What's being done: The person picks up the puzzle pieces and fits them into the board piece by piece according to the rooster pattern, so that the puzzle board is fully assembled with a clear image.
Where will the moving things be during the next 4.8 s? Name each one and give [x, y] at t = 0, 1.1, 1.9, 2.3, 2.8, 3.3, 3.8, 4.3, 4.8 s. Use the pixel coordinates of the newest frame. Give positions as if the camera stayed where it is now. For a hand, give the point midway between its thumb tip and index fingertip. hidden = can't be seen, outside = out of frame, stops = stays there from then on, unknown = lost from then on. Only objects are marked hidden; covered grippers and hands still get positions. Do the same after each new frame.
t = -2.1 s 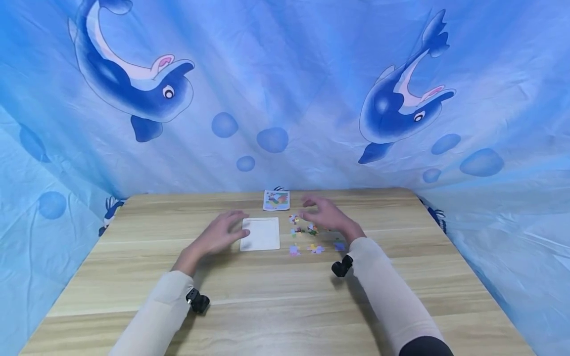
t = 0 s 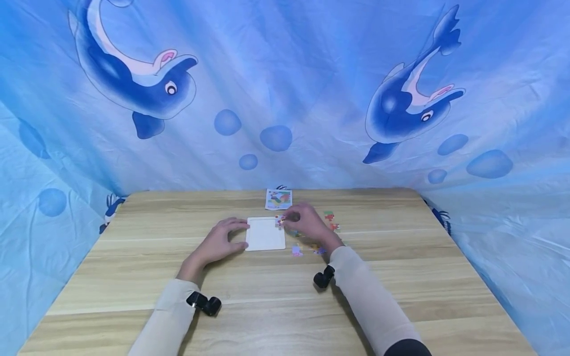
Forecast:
puzzle piece with rooster head: [279, 222] [255, 224] stops
right hand: [277, 221] [253, 226] [251, 225] [260, 223] [306, 216] [312, 219] [311, 220] [311, 219] [302, 217]

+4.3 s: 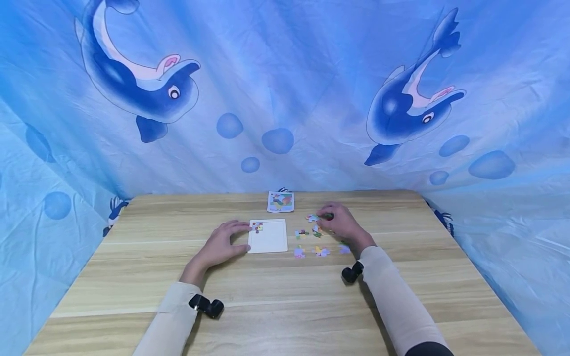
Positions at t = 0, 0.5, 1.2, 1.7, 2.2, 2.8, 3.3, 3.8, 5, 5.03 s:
light blue puzzle piece: [313, 219] [305, 217] [282, 221] [271, 225] stops
right hand: [312, 220] [304, 219] [281, 222] [270, 226] [267, 227] [266, 227] [264, 227] [263, 227] [332, 218] [332, 218]

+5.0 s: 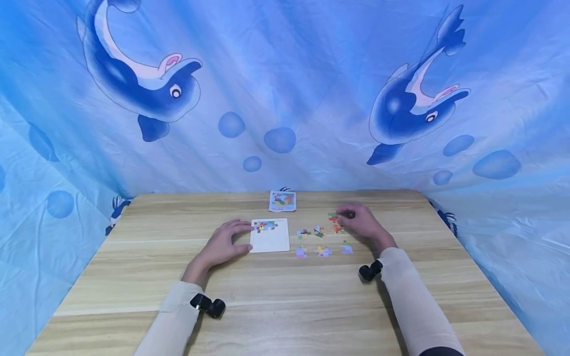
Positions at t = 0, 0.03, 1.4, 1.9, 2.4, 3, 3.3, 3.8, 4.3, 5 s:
green and orange puzzle piece: [334, 218] [334, 218] [333, 218] [323, 218] [308, 221] [291, 224] [284, 225] [281, 226] stops
right hand: [334, 217] [334, 217] [331, 217] [321, 218] [305, 219] [288, 222] [282, 224] [279, 226] stops

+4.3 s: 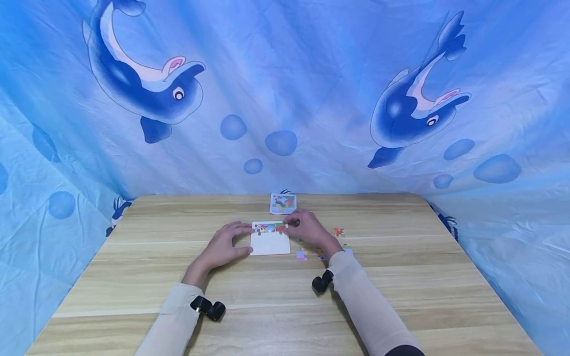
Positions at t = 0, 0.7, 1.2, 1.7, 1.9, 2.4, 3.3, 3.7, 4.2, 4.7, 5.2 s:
blue, red and yellow-green puzzle piece: [303, 235] [303, 235] [303, 235] [304, 237] [304, 236] [304, 236] [285, 234] [271, 236] [261, 237] stops
right hand: [278, 228] [278, 228] [294, 230] [302, 238] [301, 239] [301, 239] [284, 235] [268, 237] [260, 239] stops

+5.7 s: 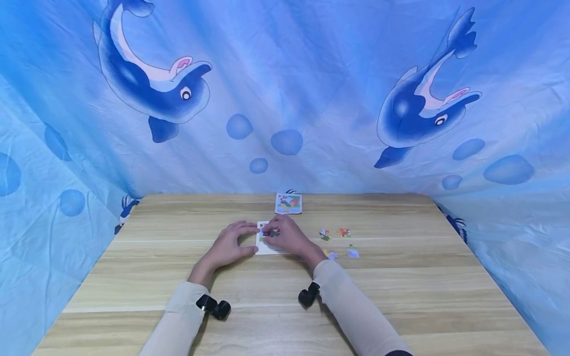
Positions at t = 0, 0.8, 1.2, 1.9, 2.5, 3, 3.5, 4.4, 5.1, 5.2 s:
green and white multicolored puzzle piece: [324, 234] [324, 234] [324, 234] [324, 234] [325, 234] [325, 235] [325, 234] [322, 235] [307, 233] [303, 233]
right hand: [257, 238] [256, 238] [256, 238] [260, 235] [320, 230] [326, 236] [324, 237] [321, 238] [305, 234] [302, 234]

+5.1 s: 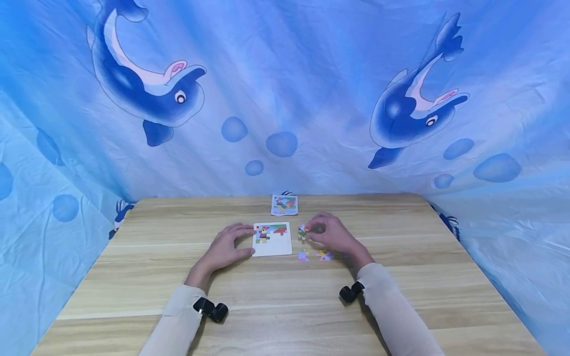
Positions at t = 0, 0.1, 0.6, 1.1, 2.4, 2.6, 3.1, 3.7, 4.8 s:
green and white multicolored puzzle piece: [303, 233] [299, 233] [280, 236] [271, 237] stops
right hand: [301, 235] [298, 235] [279, 238] [269, 239] [266, 239] [266, 239] [267, 239] [310, 235] [339, 235]

